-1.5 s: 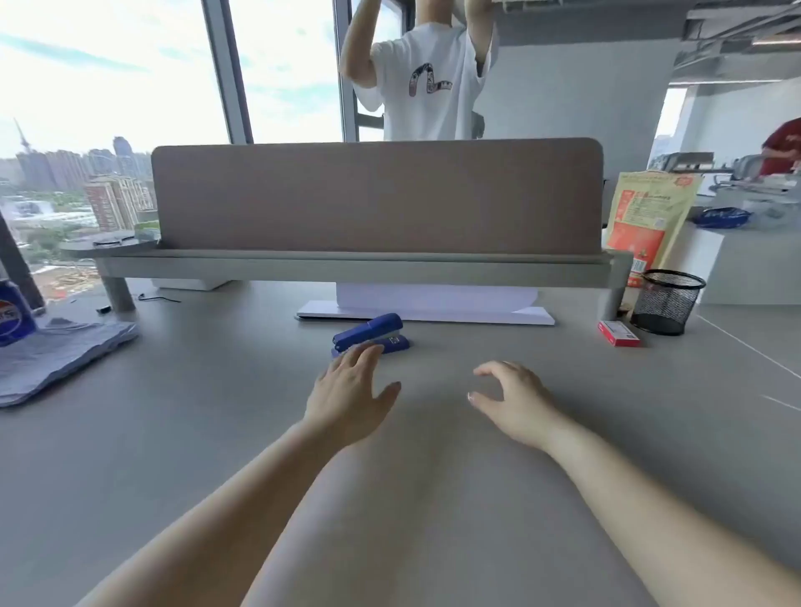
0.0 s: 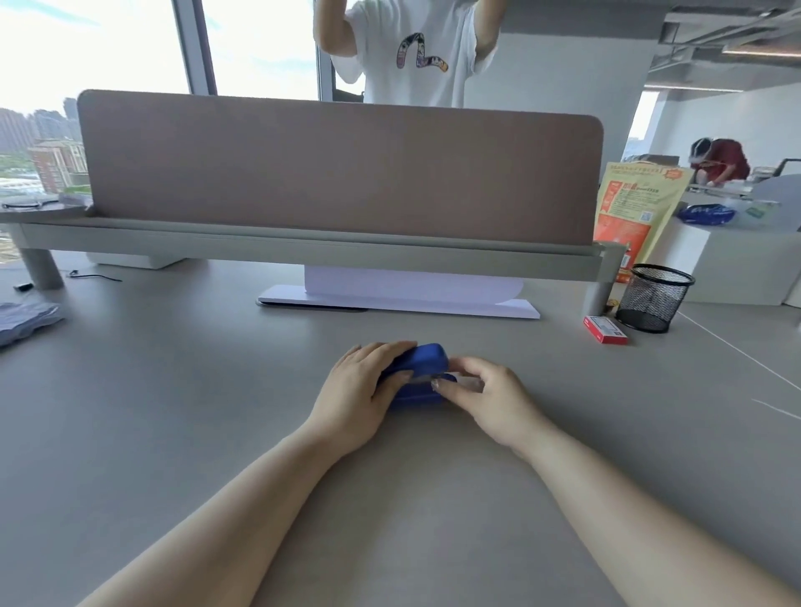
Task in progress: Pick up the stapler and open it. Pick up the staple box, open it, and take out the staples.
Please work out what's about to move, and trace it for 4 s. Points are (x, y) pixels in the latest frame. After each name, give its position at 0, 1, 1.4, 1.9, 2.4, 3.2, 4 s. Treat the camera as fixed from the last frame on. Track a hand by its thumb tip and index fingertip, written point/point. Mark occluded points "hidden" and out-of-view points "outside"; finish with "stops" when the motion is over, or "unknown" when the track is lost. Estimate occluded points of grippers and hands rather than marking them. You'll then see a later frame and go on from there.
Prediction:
small red and white staple box: (605, 329) (605, 329) (605, 329) (605, 329) (605, 329) (645, 423) (626, 423)
left hand: (406, 368)/(413, 341) (352, 355)/(335, 336) (345, 368)/(325, 337) (524, 412)/(525, 385) (621, 418)/(607, 384) (607, 429)/(599, 394) (612, 432)/(598, 389)
right hand: (432, 380)/(428, 366) (474, 366)/(471, 365) (475, 368)/(472, 347) (609, 380)/(610, 368) (607, 348)/(621, 317) (642, 442)/(640, 423) (635, 440)/(640, 406)

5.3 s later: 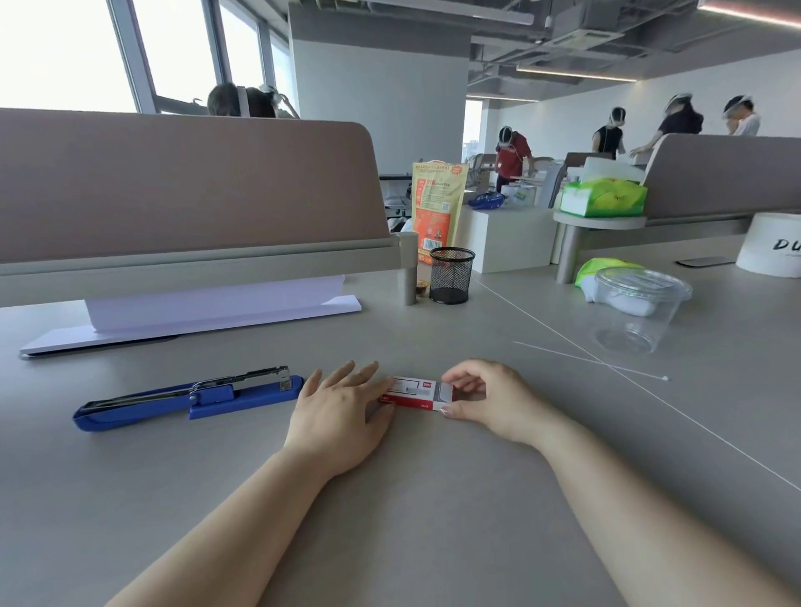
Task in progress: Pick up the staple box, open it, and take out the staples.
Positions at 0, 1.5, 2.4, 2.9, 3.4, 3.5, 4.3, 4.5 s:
left hand: (393, 400)/(396, 368) (403, 399)/(409, 381) stops
right hand: (439, 412)/(441, 382) (437, 389)/(431, 380) (438, 385)/(430, 372) (438, 385)/(430, 372) (437, 383)/(432, 372) (436, 384)/(433, 371) (442, 375)/(431, 371) (431, 386)/(429, 378)

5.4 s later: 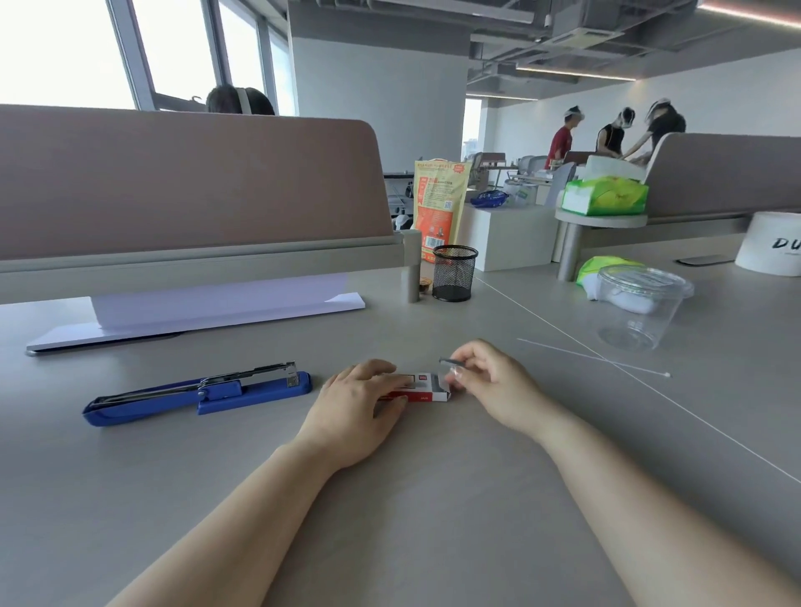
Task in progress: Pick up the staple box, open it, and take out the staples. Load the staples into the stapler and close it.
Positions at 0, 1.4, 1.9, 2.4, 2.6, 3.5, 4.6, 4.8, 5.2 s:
blue stapler: (202, 395) (202, 395) (202, 395) (200, 413) stops
silver strip of staples: (452, 363) (401, 344) (260, 367) (269, 370) (269, 365) (274, 366) (263, 387) stops
left hand: (401, 399)/(410, 379) (338, 367)/(330, 325) (212, 417)/(194, 364) (184, 409)/(194, 393) stops
right hand: (452, 370)/(450, 368) (403, 355)/(398, 363) (267, 374)/(260, 374) (270, 375)/(266, 367) (278, 369)/(270, 364) (280, 367)/(276, 357) (273, 379)/(270, 381) stops

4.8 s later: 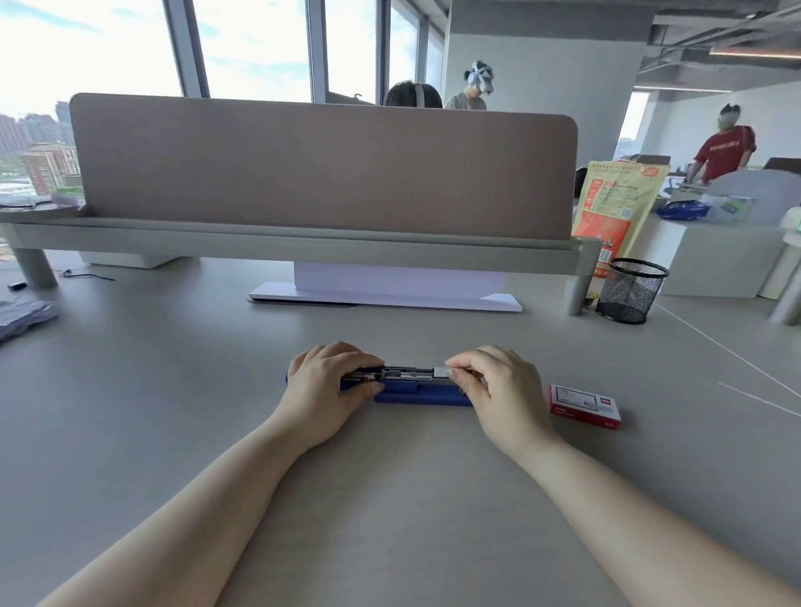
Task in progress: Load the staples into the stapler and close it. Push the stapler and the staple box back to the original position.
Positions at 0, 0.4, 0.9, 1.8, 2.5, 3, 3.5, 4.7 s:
blue stapler: (384, 384) (384, 385) (384, 384) (385, 384) (396, 380) (416, 371) (428, 382) (399, 332)
left hand: (380, 379)/(382, 360) (377, 379)/(383, 361) (378, 379)/(382, 360) (379, 377)/(382, 360) (281, 308)/(280, 297) (392, 344)/(400, 316) (423, 396)/(423, 351) (374, 347)/(373, 322)
right hand: (454, 369)/(450, 370) (456, 368)/(450, 369) (458, 367)/(451, 370) (483, 381)/(456, 375) (488, 345)/(481, 365) (498, 339)/(473, 352) (458, 367)/(447, 347) (460, 364)/(468, 324)

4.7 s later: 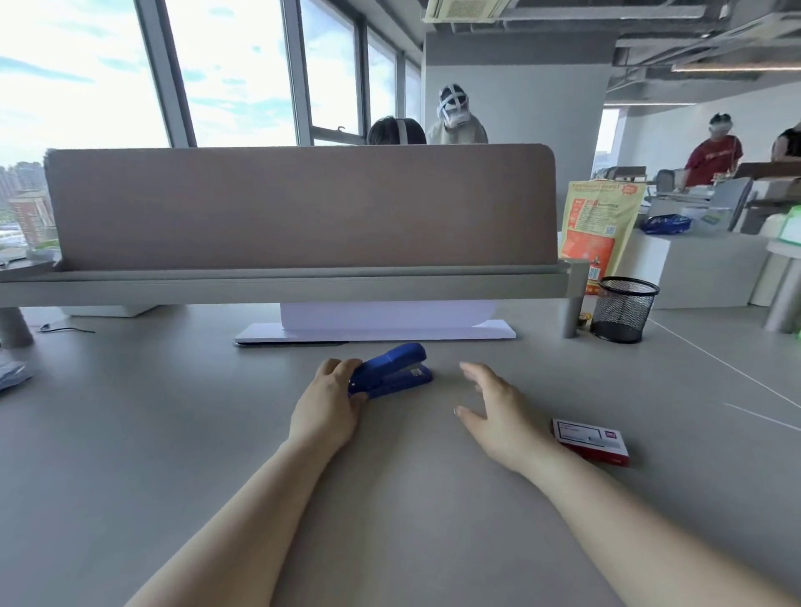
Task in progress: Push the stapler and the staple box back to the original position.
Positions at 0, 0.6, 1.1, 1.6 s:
blue stapler: (390, 372) (394, 362) (394, 356) (400, 344)
small red and white staple box: (589, 442) (587, 439) (497, 381) (470, 350)
left hand: (366, 389)/(363, 362) (392, 395)/(377, 354) (413, 384)/(377, 345) (411, 361)/(386, 331)
right hand: (456, 403)/(461, 359) (574, 439)/(564, 428) (484, 395)/(489, 367) (473, 368)/(464, 342)

